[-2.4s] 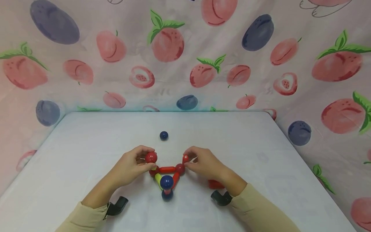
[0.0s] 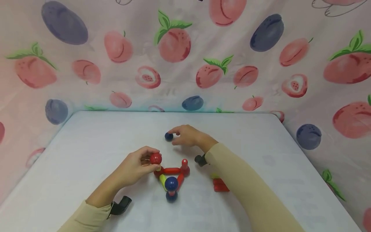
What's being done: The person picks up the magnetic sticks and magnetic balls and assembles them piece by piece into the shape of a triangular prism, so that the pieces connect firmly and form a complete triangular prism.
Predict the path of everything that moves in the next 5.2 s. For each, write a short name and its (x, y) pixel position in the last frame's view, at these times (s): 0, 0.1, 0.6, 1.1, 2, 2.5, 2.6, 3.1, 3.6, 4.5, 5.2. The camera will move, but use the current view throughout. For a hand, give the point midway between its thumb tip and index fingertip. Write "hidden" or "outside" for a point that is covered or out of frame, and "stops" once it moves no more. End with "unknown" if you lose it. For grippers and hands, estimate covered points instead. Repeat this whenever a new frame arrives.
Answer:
magnetic stick-and-ball triangular frame: (171, 177) (171, 177) (171, 177) (171, 177) (171, 177) (171, 176) (171, 176) (172, 174) (171, 172) (176, 166) (177, 161)
blue magnetic ball: (169, 137) (170, 137) (183, 141) (184, 141) (184, 157) (186, 156) (187, 156) (189, 157) (189, 157) (193, 156) (191, 153)
left hand: (161, 160) (161, 160) (161, 160) (161, 159) (161, 158) (162, 156) (163, 155) (166, 151) (163, 146) (170, 165) (167, 156)
right hand: (172, 137) (173, 138) (181, 141) (183, 141) (183, 156) (186, 156) (186, 157) (188, 158) (188, 157) (191, 156) (190, 153)

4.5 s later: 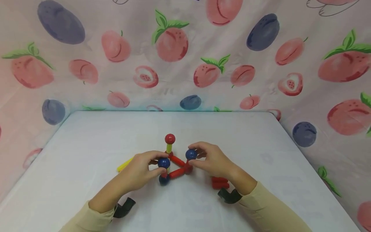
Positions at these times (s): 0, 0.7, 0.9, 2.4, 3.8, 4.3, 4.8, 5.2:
long peach magnetic stick: hidden hidden hidden hidden (143, 175) (145, 157) (146, 160) (148, 172)
left hand: (169, 163) (165, 155) (165, 155) (155, 156) (148, 173) (150, 155) (151, 160) (155, 164)

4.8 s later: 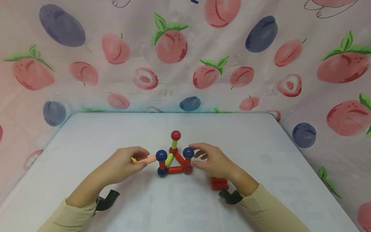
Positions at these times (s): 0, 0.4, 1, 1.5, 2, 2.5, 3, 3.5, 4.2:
long peach magnetic stick: (146, 160) (147, 173) (158, 179) (163, 178) (177, 165) (178, 164) stops
left hand: (150, 161) (154, 164) (158, 157) (165, 161) (165, 159) (168, 161) (167, 160) (168, 160) (170, 156)

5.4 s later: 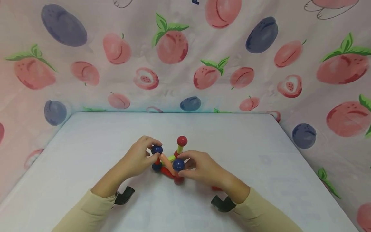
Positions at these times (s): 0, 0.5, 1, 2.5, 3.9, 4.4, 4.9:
magnetic stick-and-ball triangular frame: (171, 163) (171, 163) (170, 163) (172, 161) (170, 155) stops
short red magnetic stick: (179, 174) (179, 174) (176, 176) (163, 170) (158, 161) stops
blue magnetic ball: (179, 165) (179, 165) (176, 167) (167, 160) (156, 152) stops
long peach magnetic stick: (168, 164) (167, 165) (165, 165) (164, 146) stops
left hand: (162, 150) (160, 153) (161, 152) (173, 162) (161, 150) stops
right hand: (179, 166) (188, 145) (183, 143) (187, 156) (183, 151) stops

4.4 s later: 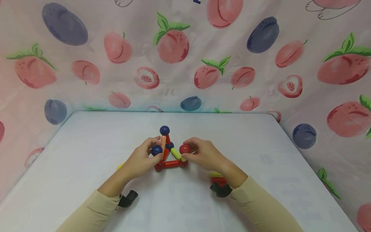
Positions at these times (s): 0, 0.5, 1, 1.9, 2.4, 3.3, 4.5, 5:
long peach magnetic stick: hidden hidden hidden (138, 162) (139, 168) (141, 148) (168, 145) (168, 149)
left hand: (163, 150) (164, 150) (164, 147) (143, 161) (145, 167) (143, 145) (176, 143) (168, 151)

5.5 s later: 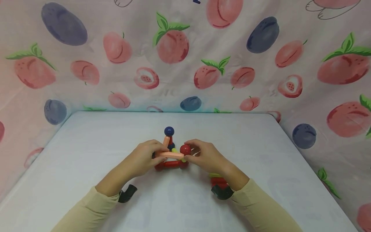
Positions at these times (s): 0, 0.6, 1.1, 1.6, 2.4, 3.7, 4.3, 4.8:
blue magnetic ball: (154, 155) (153, 154) (152, 154) (160, 154) (157, 151) (154, 143) (155, 141) (165, 132)
long peach magnetic stick: (166, 143) (166, 143) (166, 144) (166, 143) (166, 144) (170, 144) (172, 145) (175, 145)
long peach magnetic stick: (170, 155) (170, 157) (170, 158) (173, 159) (171, 157) (164, 157) (163, 161) (165, 149)
left hand: (168, 156) (168, 157) (163, 154) (168, 154) (163, 152) (173, 156) (176, 159) (163, 153)
right hand: (185, 151) (185, 151) (185, 151) (185, 151) (184, 151) (182, 136) (181, 137) (185, 146)

